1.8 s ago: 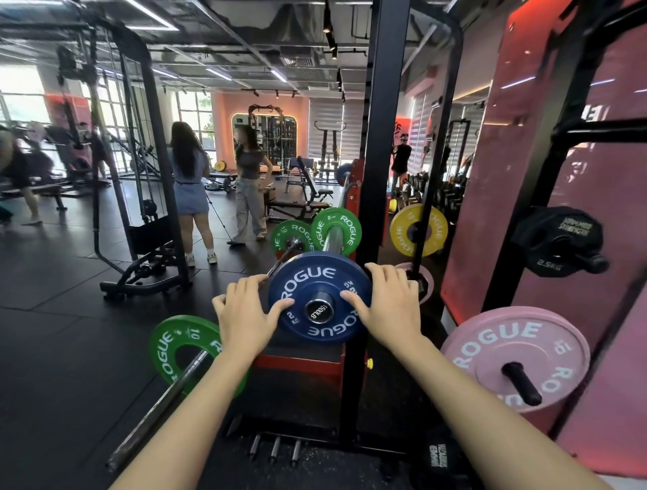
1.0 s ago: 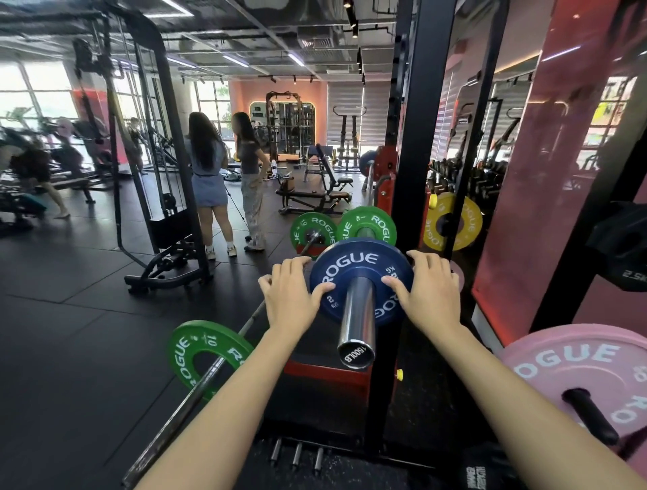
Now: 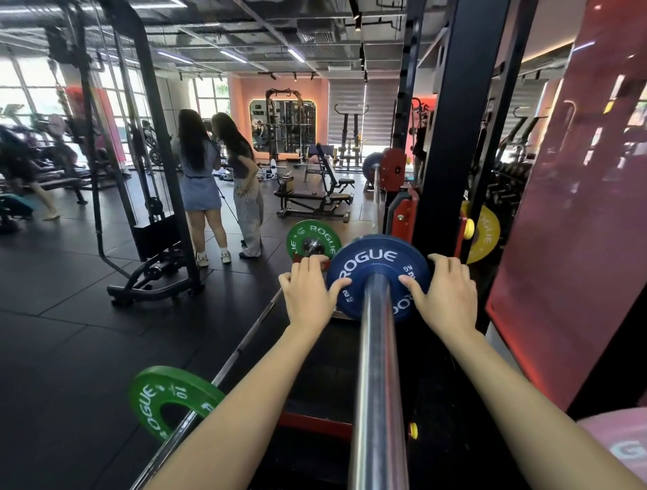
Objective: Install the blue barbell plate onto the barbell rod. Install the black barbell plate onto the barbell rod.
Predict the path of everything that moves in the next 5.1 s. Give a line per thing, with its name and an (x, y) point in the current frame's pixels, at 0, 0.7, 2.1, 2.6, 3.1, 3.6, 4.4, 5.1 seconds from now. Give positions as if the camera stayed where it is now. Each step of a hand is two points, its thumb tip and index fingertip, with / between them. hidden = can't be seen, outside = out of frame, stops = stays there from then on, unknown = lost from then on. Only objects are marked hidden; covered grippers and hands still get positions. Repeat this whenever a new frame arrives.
left hand: (347, 277)/(322, 264) (323, 403)/(284, 367) unknown
right hand: (405, 278)/(436, 261) (438, 405)/(471, 365) unknown

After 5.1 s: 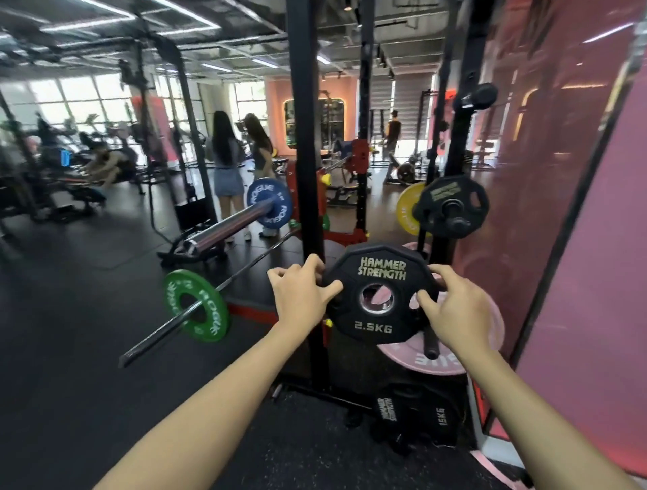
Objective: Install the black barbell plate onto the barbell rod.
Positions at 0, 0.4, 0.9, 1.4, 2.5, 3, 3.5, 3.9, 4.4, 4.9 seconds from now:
black Hammer Strength 2.5 kg plate: (378, 294) (258, 287) (192, 255) (200, 251) (209, 248) (209, 247) (227, 237) (253, 222) (275, 208) (276, 205)
left hand: (337, 278)/(320, 273) (215, 277)/(198, 274) (152, 243)/(138, 241) (164, 238)/(153, 236) (169, 234)/(163, 233) (173, 232)/(166, 226) (195, 222)/(186, 216) (226, 208)/(217, 200) (251, 197)/(241, 189) (250, 197)/(241, 187)
right hand: (420, 292)/(427, 270) (291, 279)/(297, 259) (212, 249)/(218, 233) (214, 245)/(221, 231) (217, 245)/(228, 231) (203, 241)/(236, 226) (223, 231)/(253, 220) (251, 217)/(273, 210) (273, 201)/(294, 192) (271, 203)/(291, 195)

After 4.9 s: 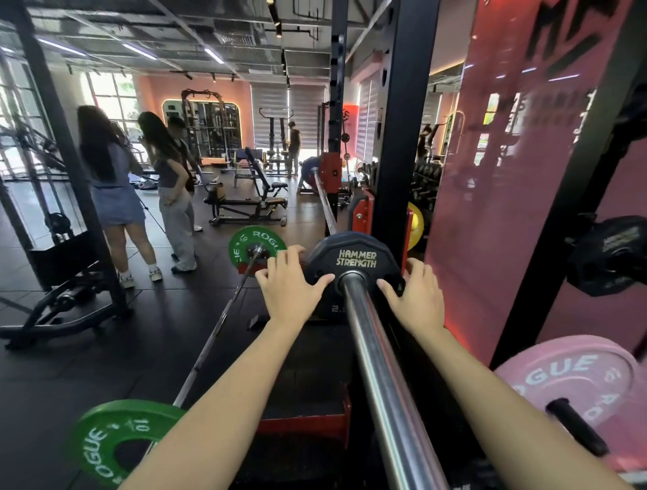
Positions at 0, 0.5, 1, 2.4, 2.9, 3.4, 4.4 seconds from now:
black Hammer Strength 2.5 kg plate: (613, 257) (613, 257) (613, 257) (613, 257) (613, 257) (613, 257) (627, 258)
left hand: (335, 275)/(302, 254) (346, 353)/(324, 323) outside outside outside outside/(632, 280) (599, 266)/(583, 263)
right hand: (380, 282)/(409, 263) (412, 361)/(432, 330) outside outside outside outside outside

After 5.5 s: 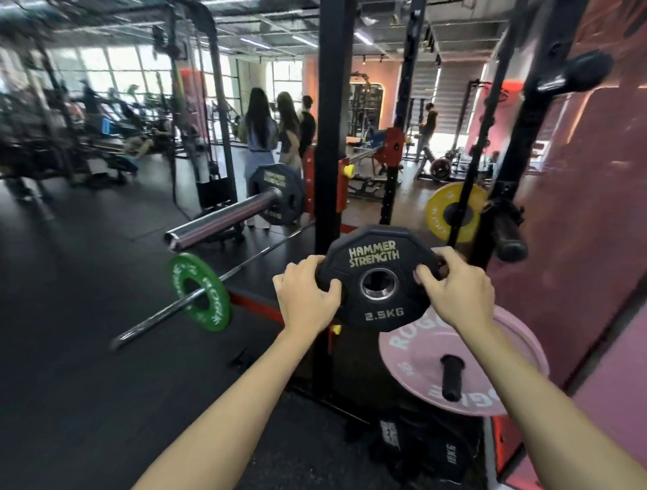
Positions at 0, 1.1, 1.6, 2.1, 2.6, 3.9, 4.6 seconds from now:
black Hammer Strength 2.5 kg plate: (378, 280) (182, 246) (193, 240) (186, 238) (206, 232) (278, 198) (280, 199)
left hand: (334, 278)/(324, 262) (147, 241)/(146, 225) (159, 235)/(161, 211) (141, 225)/(142, 220) (166, 216)/(167, 210) (255, 192)/(245, 177) (202, 200)/(202, 189)
right hand: (419, 267)/(432, 258) (193, 231)/(206, 234) (198, 234)/(220, 231) (182, 236)/(219, 230) (202, 225)/(229, 227) (277, 187)/(309, 180) (224, 198)/(253, 193)

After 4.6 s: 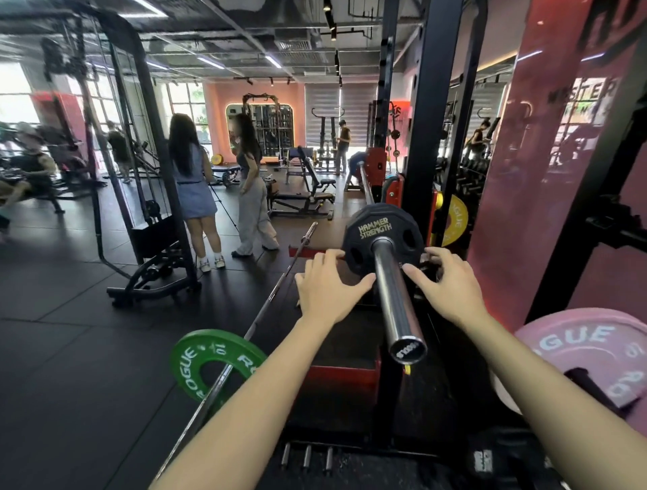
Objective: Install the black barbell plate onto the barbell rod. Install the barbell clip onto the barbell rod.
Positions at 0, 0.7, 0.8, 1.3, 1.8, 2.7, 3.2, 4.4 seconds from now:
black barbell clip: (610, 219) (610, 219) (610, 219) (610, 219) (610, 219) (610, 219) (610, 219) (631, 237)
left hand: (373, 273)/(344, 255) (465, 388)/(407, 336) (534, 428)/(454, 357) outside outside outside outside/(627, 224) (645, 245)/(623, 219)
right hand: (408, 265)/(426, 250) (521, 394)/(537, 349) (604, 440)/(612, 384) outside outside outside outside (645, 249)/outside

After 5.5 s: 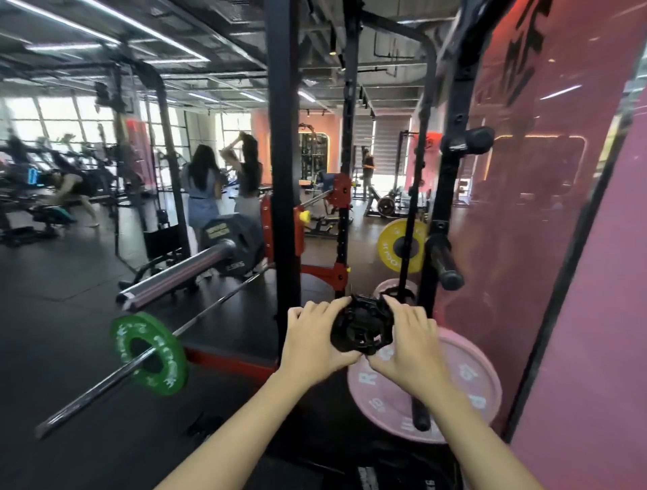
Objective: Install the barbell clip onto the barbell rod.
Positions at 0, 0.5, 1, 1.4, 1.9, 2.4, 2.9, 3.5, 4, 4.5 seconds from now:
black barbell clip: (363, 324) (103, 364) (106, 313) (136, 296) (173, 277) (215, 253) (219, 251) (216, 248) stops
left hand: (351, 355)/(337, 303) (95, 404)/(72, 341) (103, 337)/(84, 295) (132, 316)/(124, 285) (164, 289)/(166, 267) (208, 264)/(207, 246) (213, 262)/(211, 246) (206, 257)/(212, 224) (208, 256)/(213, 225) (209, 260)/(215, 229)
right hand: (358, 360)/(374, 301) (100, 407)/(128, 333) (100, 341)/(122, 292) (131, 319)/(151, 282) (170, 287)/(186, 262) (213, 264)/(226, 242) (220, 262)/(231, 241) (220, 262)/(229, 233) (216, 260)/(221, 225) (221, 256)/(225, 232)

